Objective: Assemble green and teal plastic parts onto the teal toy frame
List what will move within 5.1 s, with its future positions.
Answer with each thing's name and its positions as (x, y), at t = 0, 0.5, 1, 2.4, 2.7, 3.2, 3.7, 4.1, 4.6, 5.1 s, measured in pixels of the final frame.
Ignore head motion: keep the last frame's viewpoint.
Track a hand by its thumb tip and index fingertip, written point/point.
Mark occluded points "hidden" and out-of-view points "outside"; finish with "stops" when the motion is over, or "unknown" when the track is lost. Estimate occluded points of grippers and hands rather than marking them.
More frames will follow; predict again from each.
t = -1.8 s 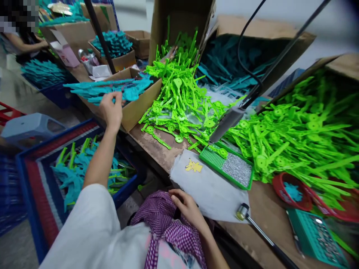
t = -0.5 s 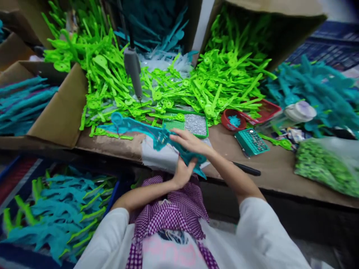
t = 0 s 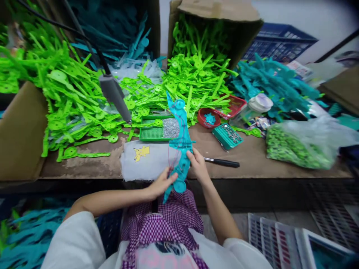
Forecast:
teal bow-shaped toy frame: (183, 143) (169, 117) (173, 117) (173, 119) (173, 118) stops
left hand: (181, 175)/(179, 169) (175, 146)/(170, 141) stops
right hand: (187, 152)/(184, 152) (213, 127)/(209, 130) (224, 127)/(222, 127) (180, 135)/(177, 135) (176, 135)/(174, 134) (190, 137)/(187, 131) (228, 129)/(228, 131) (179, 138)/(178, 138) (177, 140)/(173, 138) (201, 155)/(201, 147)

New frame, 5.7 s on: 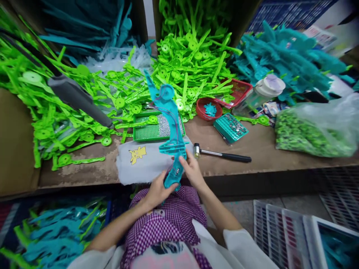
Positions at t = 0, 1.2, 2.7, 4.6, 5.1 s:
teal bow-shaped toy frame: (175, 146) (166, 160) (167, 161) (164, 159) (164, 159)
small mallet with black handle: (221, 155) (227, 150) stops
thin red wire: (176, 129) (164, 158) (170, 168) (189, 175) (157, 182)
left hand: (175, 183)/(172, 173) (133, 166)/(133, 167) (165, 160)/(173, 161) unknown
right hand: (182, 158)/(179, 147) (224, 152)/(223, 149) (171, 159)/(165, 151) (289, 155)/(289, 158) (157, 189)/(153, 175)

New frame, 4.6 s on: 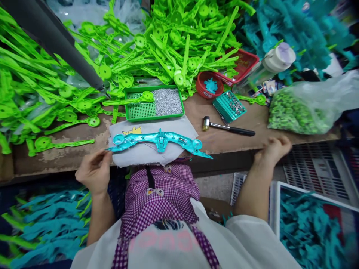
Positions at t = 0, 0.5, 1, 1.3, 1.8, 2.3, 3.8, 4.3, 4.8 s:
thin red wire: (185, 155) (158, 163) (169, 145) (172, 149) (202, 145) (195, 150) (195, 148) stops
right hand: (285, 132)/(282, 136) (159, 171)/(153, 157) (176, 140)/(175, 145) (175, 147)/(175, 151) (180, 145)/(180, 150) (175, 149)/(175, 156) (170, 147)/(170, 150) (170, 145)/(171, 147) (163, 142)/(165, 142)

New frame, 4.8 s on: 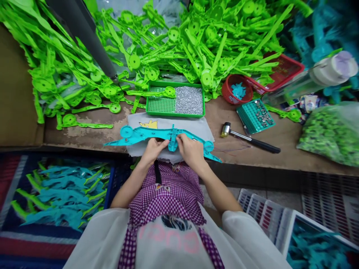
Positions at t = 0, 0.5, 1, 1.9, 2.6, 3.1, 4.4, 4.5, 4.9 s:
thin red wire: (212, 150) (202, 149) (188, 140) (167, 133) (165, 134) (155, 138) (139, 133) (144, 135) (157, 131)
left hand: (172, 140)/(172, 137) (169, 142)/(169, 140) (163, 135)/(160, 127) (136, 122)/(127, 120) (114, 130)/(103, 131) (90, 128)/(79, 129) (131, 127)/(126, 126) (141, 132)/(136, 127) (149, 133)/(149, 130)
right hand: (178, 139)/(178, 139) (175, 139)/(176, 139) (179, 138)/(178, 137) (186, 142)/(182, 135) (188, 135)/(187, 136) (190, 129)/(187, 131) (144, 138)/(145, 141) (146, 137)/(148, 140) (161, 131)/(162, 133)

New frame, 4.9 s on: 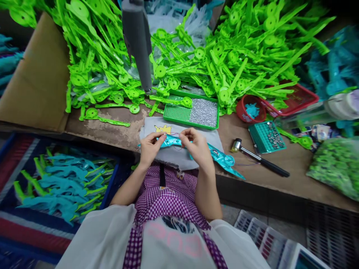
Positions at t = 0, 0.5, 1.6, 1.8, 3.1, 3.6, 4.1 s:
thin red wire: (174, 135) (168, 135) (144, 137) (148, 133) (143, 132) (153, 130) (163, 135)
left hand: (166, 136)/(165, 133) (157, 135)/(157, 136) (120, 120)/(121, 121) (121, 113)/(122, 116) (122, 125)/(119, 126) (119, 120)/(121, 115) (131, 98)/(123, 89)
right hand: (179, 135)/(179, 138) (174, 134)/(174, 134) (147, 144)/(145, 142) (154, 140)/(152, 139) (183, 140)/(179, 141) (182, 139)/(179, 138) (169, 142)/(166, 141)

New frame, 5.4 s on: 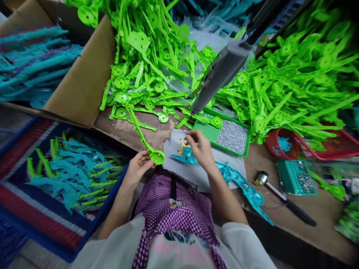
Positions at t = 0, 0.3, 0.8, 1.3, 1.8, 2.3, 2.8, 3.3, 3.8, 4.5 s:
green plastic arm with round hub: (144, 140) (172, 137) (175, 136) (172, 136) (173, 138) (175, 138) (172, 140) stops
thin red wire: (194, 150) (203, 164) (201, 160) (199, 163) (198, 162) (194, 158) (190, 154) (187, 150) hidden hidden
left hand: (156, 159)/(153, 152) (176, 152)/(168, 136) (179, 151)/(180, 140) (176, 153)/(178, 149) (179, 157)/(180, 155) (180, 157)/(182, 155) (178, 160)/(179, 158) (175, 150)/(173, 147) (176, 149)/(175, 149) (170, 150)/(173, 144)
right hand: (185, 136)/(185, 138) (209, 152)/(208, 153) (193, 155)/(192, 157) (189, 152)/(187, 151) (189, 157)/(184, 152) (187, 158)/(182, 153) (186, 161)/(181, 157) (194, 150)/(192, 152) (179, 157)/(176, 146) (176, 130)/(176, 135)

